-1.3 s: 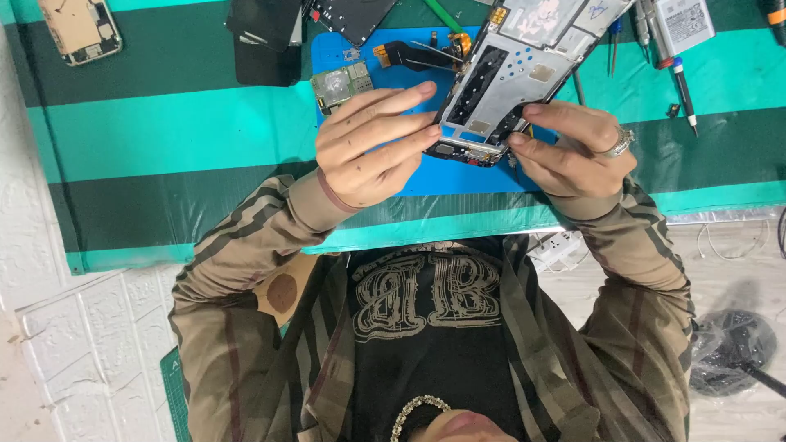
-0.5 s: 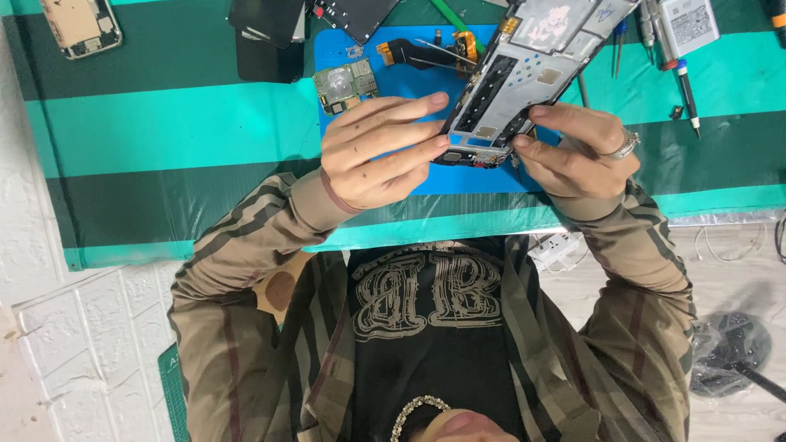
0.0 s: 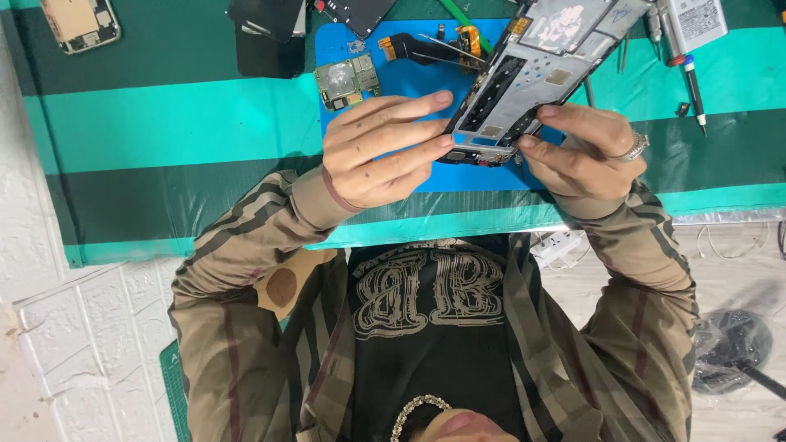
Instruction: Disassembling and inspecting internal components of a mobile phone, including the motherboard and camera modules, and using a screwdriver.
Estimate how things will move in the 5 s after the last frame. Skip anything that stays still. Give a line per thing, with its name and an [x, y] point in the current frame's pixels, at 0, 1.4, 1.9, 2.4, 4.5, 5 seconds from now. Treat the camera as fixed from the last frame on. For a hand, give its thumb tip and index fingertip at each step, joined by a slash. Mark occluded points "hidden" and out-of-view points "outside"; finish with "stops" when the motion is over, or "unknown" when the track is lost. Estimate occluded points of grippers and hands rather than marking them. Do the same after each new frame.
phone chassis with silver midframe: [540, 71] [524, 75] [514, 65] [453, 150] [463, 158] [451, 159]
left hand: [426, 138]/[458, 148] [431, 138]/[451, 137] [407, 92]/[409, 62] [393, 113]/[405, 97] [413, 195]/[443, 122] [407, 198]/[437, 126]
right hand: [521, 134]/[521, 143] [516, 143]/[523, 138] [508, 123]/[508, 119] [726, 119]/[743, 129] unknown

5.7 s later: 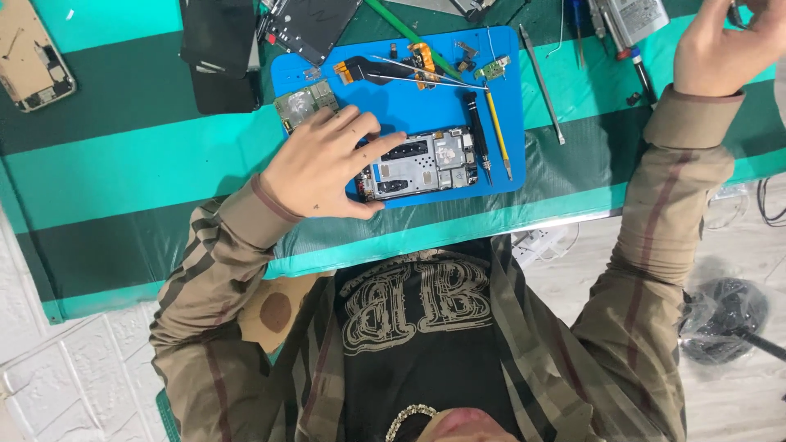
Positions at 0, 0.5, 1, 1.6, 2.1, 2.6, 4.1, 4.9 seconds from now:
phone chassis with silver midframe: [418, 163] [418, 163] [418, 163] [418, 163] [418, 163] [418, 163] [427, 131] [428, 139]
left hand: [384, 206]/[399, 135] [384, 210]/[400, 136] [386, 210]/[400, 135] [397, 204]/[404, 130] [397, 187]/[405, 124] [400, 187]/[405, 113] [398, 167]/[391, 118] [402, 182]/[395, 128]
right hand: outside outside/[693, 12] [641, 16]/[650, 17] unknown

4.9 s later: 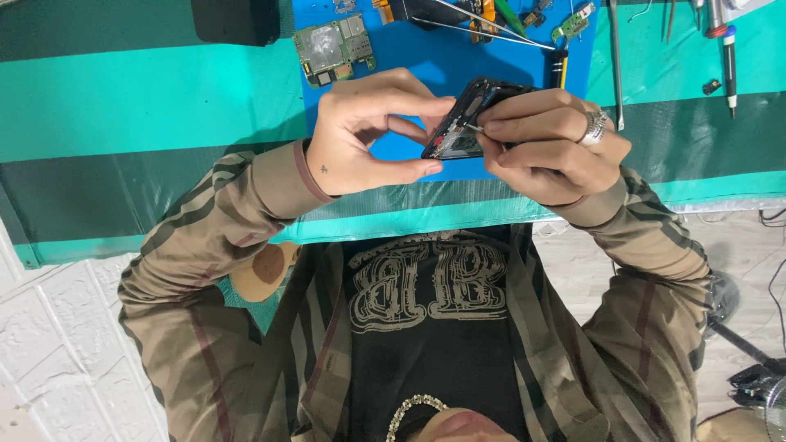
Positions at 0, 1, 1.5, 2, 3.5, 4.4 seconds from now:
black-handled thin blade tool: [504, 138] [522, 127] [522, 125] [525, 123] [542, 135] [538, 146]
left hand: [439, 167]/[445, 104] [443, 172]/[446, 108] [441, 175]/[445, 108] [442, 175]/[445, 107] [438, 151]/[452, 96] [438, 179]/[450, 120]
right hand: [476, 142]/[498, 154] [497, 134]/[525, 136] [499, 130]/[529, 131] [506, 124]/[537, 127] [500, 121]/[539, 121] [497, 136]/[535, 132]

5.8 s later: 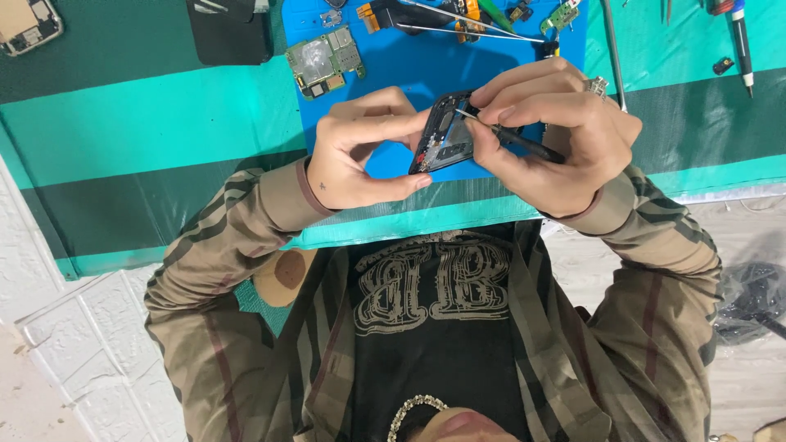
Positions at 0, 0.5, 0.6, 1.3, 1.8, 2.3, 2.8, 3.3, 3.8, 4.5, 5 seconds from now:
phone chassis with silver midframe: [457, 133] [450, 136] [449, 135] [455, 109] [454, 115] [459, 126] [462, 142] [462, 149] [473, 137] [479, 138] [473, 117]
black-handled thin blade tool: [513, 138] [511, 153] [507, 154] [539, 100] [516, 120] [550, 99] [537, 118] [538, 124] [536, 103] [547, 94] [552, 80]
left hand: [431, 176]/[431, 118] [433, 173]/[433, 123] [434, 172]/[433, 123] [414, 142]/[417, 85] [400, 136]/[415, 86] [379, 120]/[399, 67] [377, 121]/[397, 68] [380, 119]/[401, 69] [385, 119]/[390, 47] [396, 152]/[401, 88] [406, 125]/[394, 79]
right hand: [470, 127]/[507, 116] [458, 128]/[485, 132] [456, 131]/[478, 136] [486, 80]/[512, 85] [477, 106]/[487, 112] [503, 80]/[473, 78] [495, 146]/[476, 113] [492, 170]/[475, 120] [502, 128]/[469, 107] [525, 129]/[494, 108] [512, 102]/[498, 85]

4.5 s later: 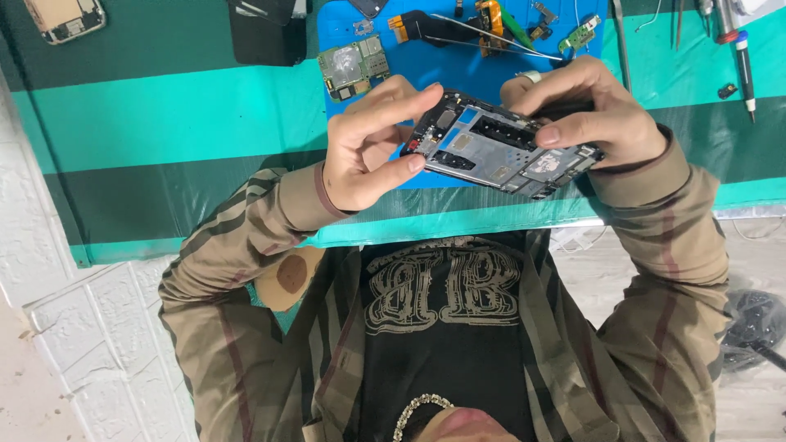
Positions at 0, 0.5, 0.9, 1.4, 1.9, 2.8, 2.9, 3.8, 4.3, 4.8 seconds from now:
phone chassis with silver midframe: [501, 145] [495, 126] [482, 130] [477, 130] [473, 130] [424, 114] [432, 120] [432, 156] stops
black-handled thin blade tool: [565, 108] [570, 96] [556, 103] [551, 99] [546, 98] [549, 77] [558, 59] [558, 70] hidden hidden
left hand: [423, 154]/[433, 93] [434, 130]/[428, 85] [431, 130]/[419, 89] [432, 135]/[415, 100] [429, 138]/[412, 100] [377, 59]/[382, 29] [390, 66]/[396, 39] [438, 106]/[439, 88] [457, 132]/[444, 92] [455, 130]/[439, 92]
right hand: [543, 140]/[514, 120] [531, 115]/[518, 99] [519, 124]/[502, 108] [514, 121]/[500, 107] [513, 120]/[497, 112] [521, 69]/[520, 62] [536, 54]/[534, 49] [534, 78]/[536, 64] [493, 116]/[505, 94] [485, 121]/[493, 102]

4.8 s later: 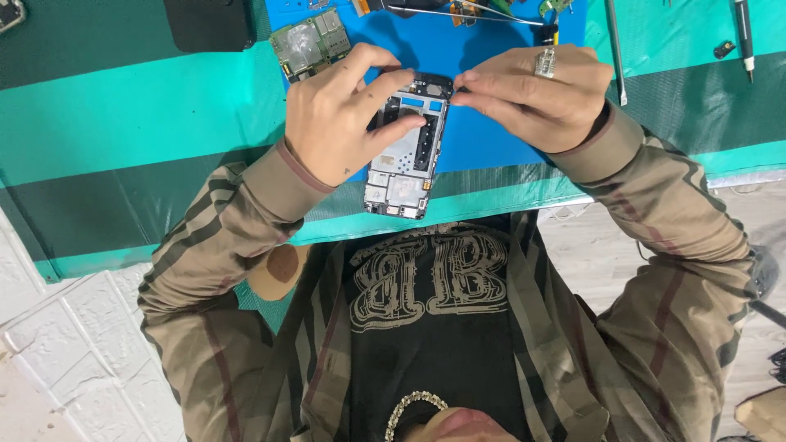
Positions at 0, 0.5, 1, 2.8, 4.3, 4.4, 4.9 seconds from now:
black precision screwdriver: [543, 36] [543, 36] [543, 36] [543, 36] [543, 36] [543, 36] [552, 62]

